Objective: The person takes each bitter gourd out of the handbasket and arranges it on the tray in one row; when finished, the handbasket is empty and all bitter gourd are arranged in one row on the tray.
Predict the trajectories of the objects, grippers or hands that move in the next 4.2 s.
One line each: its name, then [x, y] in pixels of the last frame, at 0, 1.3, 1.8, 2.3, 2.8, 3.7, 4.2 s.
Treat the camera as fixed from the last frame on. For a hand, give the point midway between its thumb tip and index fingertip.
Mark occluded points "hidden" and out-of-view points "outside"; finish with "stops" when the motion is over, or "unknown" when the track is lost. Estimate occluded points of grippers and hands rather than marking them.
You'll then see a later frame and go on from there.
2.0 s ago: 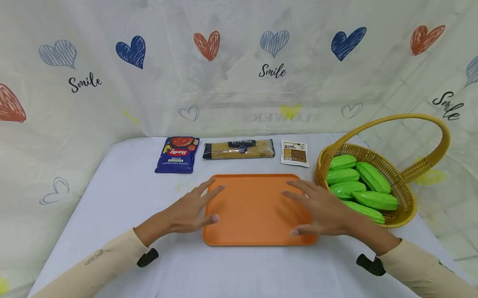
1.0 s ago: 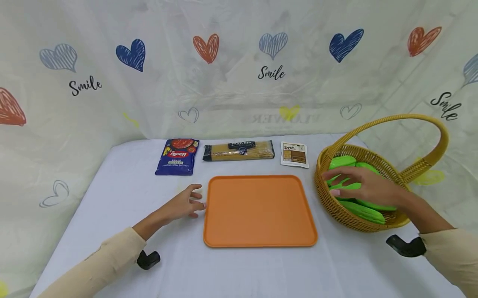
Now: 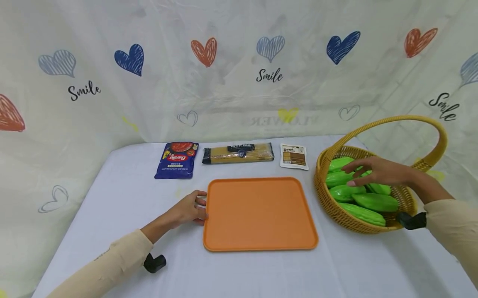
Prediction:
right hand: [354, 178] [355, 173] [345, 162] [339, 165] [341, 166] [343, 163] [345, 159]

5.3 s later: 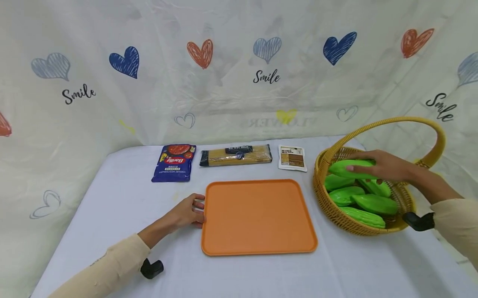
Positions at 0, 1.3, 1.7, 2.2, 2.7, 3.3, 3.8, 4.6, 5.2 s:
green bitter gourd: [352, 169] [357, 185] [342, 190] [314, 204] [291, 200] [273, 208] [259, 211] [240, 199] [229, 199]
right hand: [355, 165] [367, 180] [351, 186] [320, 200] [297, 194] [278, 201] [262, 203] [243, 187] [231, 185]

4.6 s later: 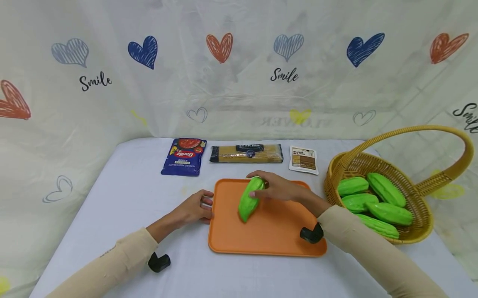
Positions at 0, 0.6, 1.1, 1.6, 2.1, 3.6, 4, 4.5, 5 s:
green bitter gourd: [251, 198] [239, 197] [233, 197] [228, 196] stops
right hand: [255, 186] [242, 184] [237, 185] [233, 184] [231, 183] [240, 184] [255, 187] [293, 189] [340, 200]

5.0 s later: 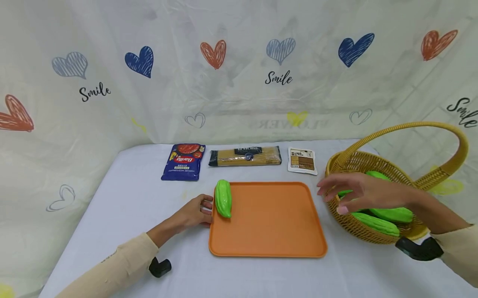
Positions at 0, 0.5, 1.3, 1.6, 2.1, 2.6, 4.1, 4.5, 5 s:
green bitter gourd: [350, 184] [350, 184] [350, 184] [350, 184] [345, 182] [343, 182] [351, 180] [355, 177] [362, 179]
right hand: [336, 199] [363, 190] [365, 170] [363, 171] [354, 171] [349, 174] [359, 172] [365, 168] [374, 167]

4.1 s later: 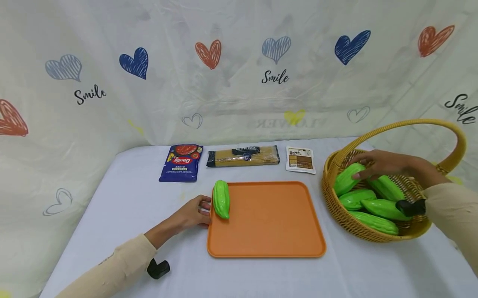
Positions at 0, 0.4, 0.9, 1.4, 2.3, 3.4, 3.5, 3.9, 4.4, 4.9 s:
green bitter gourd: [349, 179] [352, 176] [359, 178] [364, 181] [367, 193] [342, 213] [337, 213] [326, 217] [312, 221] [296, 221]
right hand: [357, 171] [363, 166] [372, 165] [372, 166] [372, 179] [349, 200] [344, 201] [333, 202] [316, 207] [300, 209]

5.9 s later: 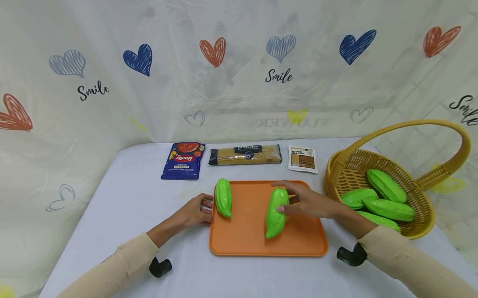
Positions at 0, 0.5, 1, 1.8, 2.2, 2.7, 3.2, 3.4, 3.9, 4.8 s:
green bitter gourd: [277, 212] [270, 208] [262, 203] [249, 200] [242, 197] [237, 196] stops
right hand: [280, 198] [273, 197] [266, 190] [252, 187] [248, 184] [243, 183] [241, 183] [242, 183] [244, 183] [259, 184]

